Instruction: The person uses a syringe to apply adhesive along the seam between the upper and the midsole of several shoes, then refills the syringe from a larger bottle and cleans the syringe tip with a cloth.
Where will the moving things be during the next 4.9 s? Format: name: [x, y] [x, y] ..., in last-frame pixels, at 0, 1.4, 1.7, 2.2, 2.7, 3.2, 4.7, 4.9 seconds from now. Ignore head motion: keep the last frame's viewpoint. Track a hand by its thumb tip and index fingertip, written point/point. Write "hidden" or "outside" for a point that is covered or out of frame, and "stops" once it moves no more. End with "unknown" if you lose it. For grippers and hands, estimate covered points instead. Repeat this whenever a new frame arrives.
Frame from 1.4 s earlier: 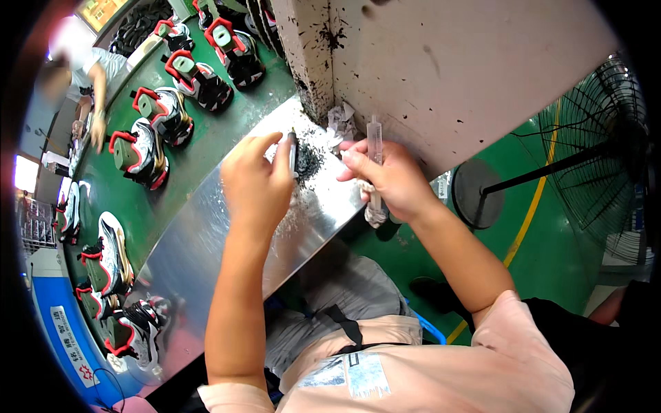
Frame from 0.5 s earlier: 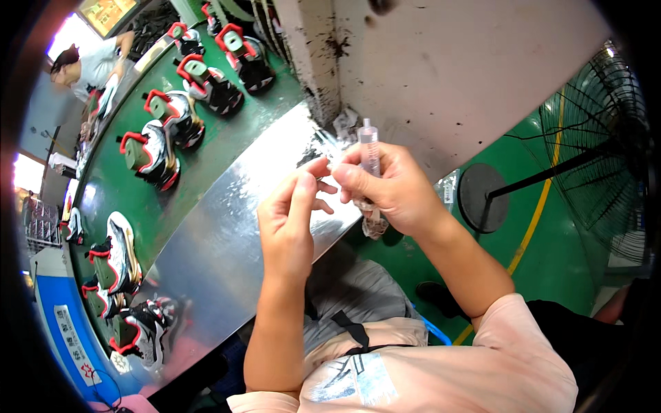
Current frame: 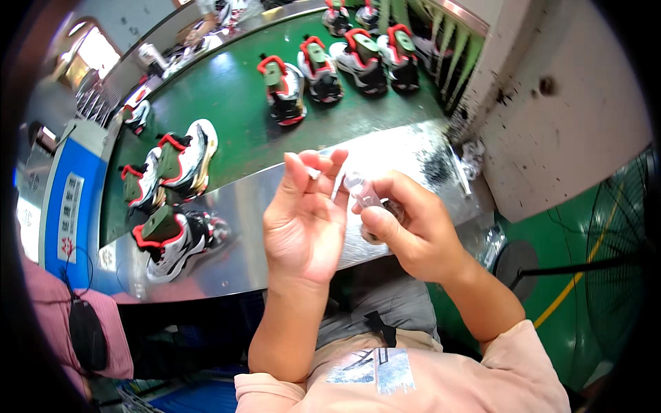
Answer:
large clear syringe with taped grip: [370, 204] [415, 147] [382, 116] [344, 129] [350, 140] [467, 203] [453, 224] [465, 206]
white, black and gold sneaker on green last: [178, 243] [178, 243] [178, 243] [178, 243] [178, 243] [178, 243] [226, 258] [245, 270]
white, black and gold sneaker on green last: [187, 160] [183, 173] [177, 179] [156, 178] stops
left hand: [276, 159]/[306, 157] [179, 181]/[153, 159] [164, 199]/[146, 181] [177, 233]/[168, 197] [229, 233]/[210, 195] [402, 210]/[386, 181] [235, 304]/[249, 274] [276, 327]/[289, 312]
right hand: [362, 218]/[355, 193] [427, 174]/[397, 145] [383, 161]/[360, 109] [346, 143]/[336, 123] [356, 156]/[350, 140] [474, 230]/[484, 212] [458, 268]/[452, 195] [469, 249]/[463, 183]

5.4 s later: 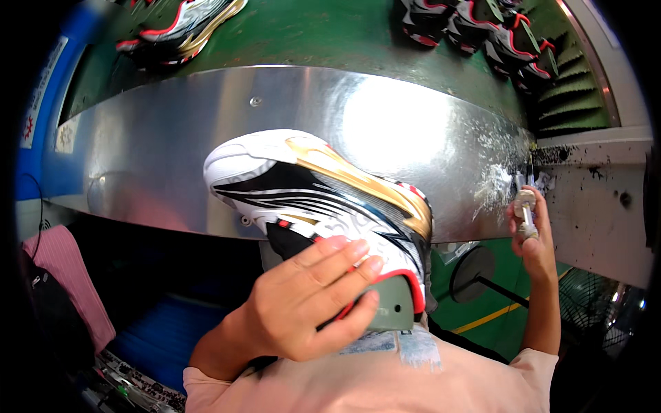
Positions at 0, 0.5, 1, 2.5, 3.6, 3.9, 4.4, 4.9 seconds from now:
large clear syringe with taped grip: [525, 206] [544, 201] [572, 137] [497, 192] [488, 285] [477, 309] [435, 320] [469, 356]
white, black and gold sneaker on green last: [325, 217] [361, 207] [371, 201] [367, 205] [297, 229] [291, 233] [297, 228] [313, 221]
left hand: [358, 298]/[369, 296] [428, 293]/[434, 293] [447, 300]/[451, 292] [471, 332]/[473, 317] [314, 321]/[314, 327] [308, 324]/[310, 326] [323, 321]/[328, 322] [344, 348]/[348, 343]
right hand: [524, 238]/[518, 186] [549, 215]/[538, 181] unknown

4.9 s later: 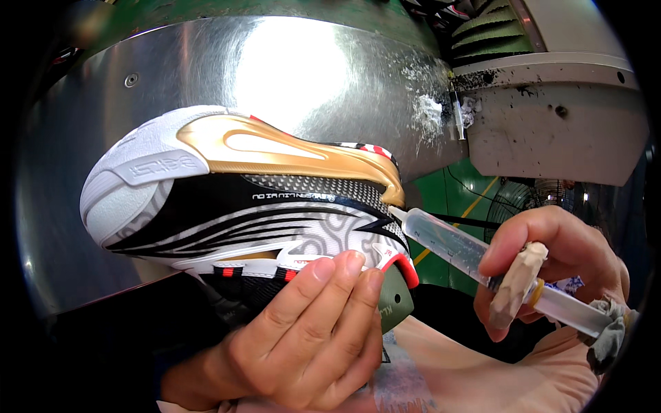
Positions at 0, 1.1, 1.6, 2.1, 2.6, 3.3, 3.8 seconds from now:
large clear syringe with taped grip: [506, 279] [453, 183] [437, 180] [448, 203] [304, 32] [509, 206] [481, 209]
white, black and gold sneaker on green last: [250, 206] [347, 129] [315, 140] [330, 141] [255, 215] [263, 233] [227, 212]
left hand: [366, 338]/[367, 330] [307, 184]/[360, 47] [280, 79]/outside [318, 45]/outside [245, 285]/[241, 282] [255, 345]/[241, 353] [200, 297]/[98, 302]
right hand: [625, 285]/[530, 236] [534, 188]/[409, 163] [462, 175]/[402, 154] [533, 222]/[410, 171] outside/[266, 24] [600, 196]/[472, 179] [581, 202]/[469, 186]

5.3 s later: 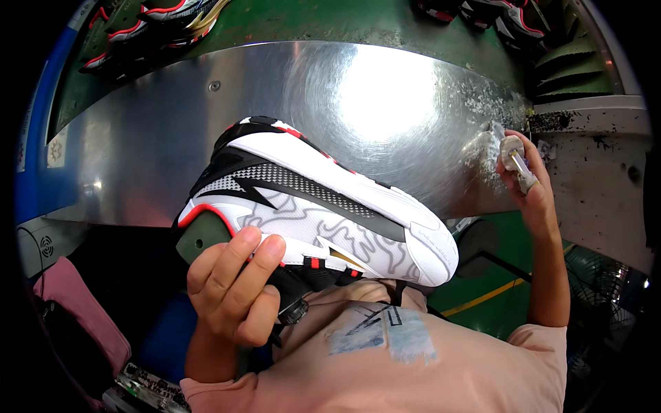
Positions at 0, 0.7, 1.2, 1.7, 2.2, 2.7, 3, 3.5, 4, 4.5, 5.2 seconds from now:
large clear syringe with taped grip: [513, 160] [350, 157] [518, 159] [477, 196] [436, 197] [498, 258] [576, 119] [496, 192] [421, 162] [455, 157] [257, 16]
white, black and gold sneaker on green last: [310, 217] [282, 199] [313, 213] [317, 213] [306, 210] [316, 216] [351, 73] outside stops
white, black and gold sneaker on green last: [181, 21] [181, 21] [181, 21] [181, 21] [181, 21] [181, 21] [181, 21] [181, 21] [125, 91] [286, 128] [306, 161]
left hand: [275, 279]/[268, 297] [277, 278]/[275, 298] [278, 290]/[273, 304] [292, 295]/[287, 310] [279, 295]/[275, 304] [286, 304]/[282, 312] [305, 83]/[276, 27] outside [129, 153]/[97, 116] [282, 165]/[308, 123] [307, 244]/[310, 234]
right hand: [543, 177]/[510, 131] [413, 336]/[348, 134] [519, 175]/[510, 136] [639, 175]/[458, 164] [629, 162]/[417, 173] [620, 221]/[494, 219] [641, 166]/[566, 99] [514, 253]/[480, 168] [411, 199]/[426, 133] [453, 175]/[457, 130] unknown

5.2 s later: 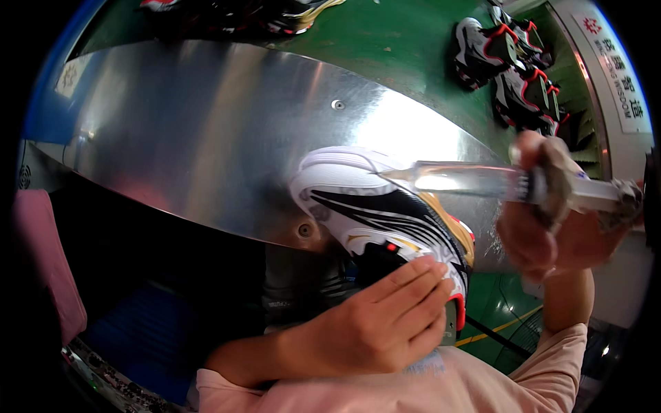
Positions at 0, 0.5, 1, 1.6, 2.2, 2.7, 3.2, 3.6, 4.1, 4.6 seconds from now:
large clear syringe with taped grip: [527, 186] [436, 140] [484, 173] [506, 217] [498, 270] [499, 306] [496, 325] [488, 336] [478, 348] [496, 326]
white, black and gold sneaker on green last: [384, 227] [412, 226] [399, 227] [369, 224] [344, 246] [331, 254] [329, 250] [331, 239] [333, 237] [348, 237]
left hand: [423, 311]/[431, 304] [462, 341]/[468, 323] [457, 345]/[466, 322] [438, 339]/[451, 324] [372, 326]/[383, 327] [337, 327]/[350, 332] [338, 330]/[351, 337] [358, 340]/[369, 333] [363, 345]/[371, 343] [370, 330]/[383, 325]

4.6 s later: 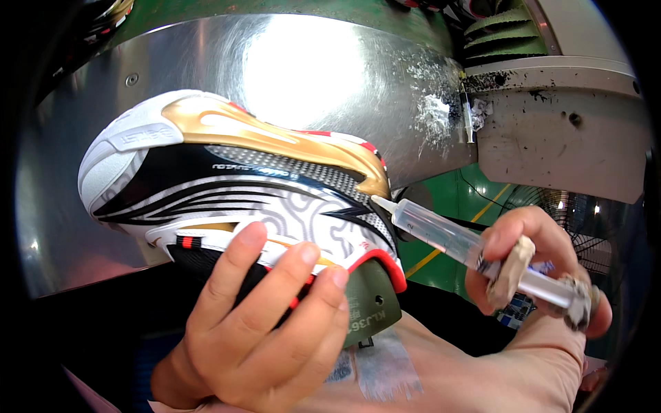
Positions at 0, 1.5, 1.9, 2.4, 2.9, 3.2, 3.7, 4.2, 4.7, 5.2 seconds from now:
large clear syringe with taped grip: [496, 264] [419, 200] [316, 43] [512, 219] [488, 218] [449, 185] [453, 180] [440, 137] [418, 124] [423, 114]
white, black and gold sneaker on green last: [246, 206] [286, 154] [243, 224] [269, 237] [227, 235] [253, 182] [260, 156] outside outside outside
white, black and gold sneaker on green last: hidden hidden hidden hidden hidden hidden hidden hidden outside [341, 120]
left hand: [319, 319]/[329, 313] [273, 125]/[185, 19] [247, 277]/[247, 275] [290, 344]/[282, 349] [232, 310]/[178, 342] [192, 266]/[110, 148] [191, 257]/[75, 106] outside [86, 59]/[70, 54] [226, 162]/[251, 54]
right hand: [603, 300]/[468, 232] [485, 178]/[387, 162] outside/[281, 56] [599, 208]/[464, 188] [577, 215]/[465, 191] [535, 186]/[430, 162] [520, 188]/[400, 155] [493, 173]/[416, 117] [426, 148]/[405, 104] [428, 135]/[415, 98]

